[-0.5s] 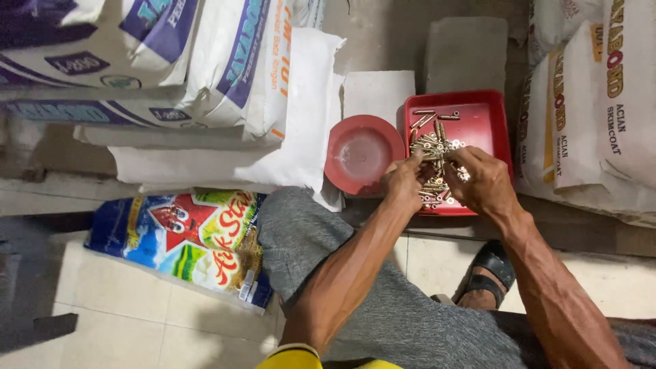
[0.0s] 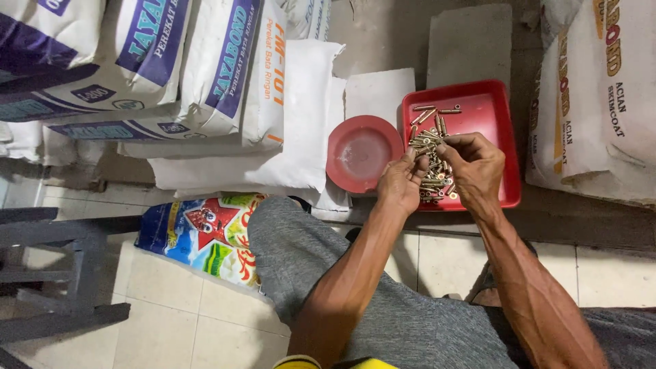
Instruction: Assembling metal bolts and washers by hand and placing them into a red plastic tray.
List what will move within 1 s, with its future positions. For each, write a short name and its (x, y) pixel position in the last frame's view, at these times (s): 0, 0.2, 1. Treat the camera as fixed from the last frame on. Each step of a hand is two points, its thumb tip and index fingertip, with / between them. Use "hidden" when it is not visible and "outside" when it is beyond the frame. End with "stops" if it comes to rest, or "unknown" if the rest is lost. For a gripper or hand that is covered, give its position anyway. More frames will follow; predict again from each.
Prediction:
right hand: (437, 146)/(443, 138) (432, 149)/(439, 142) (443, 162)/(446, 148)

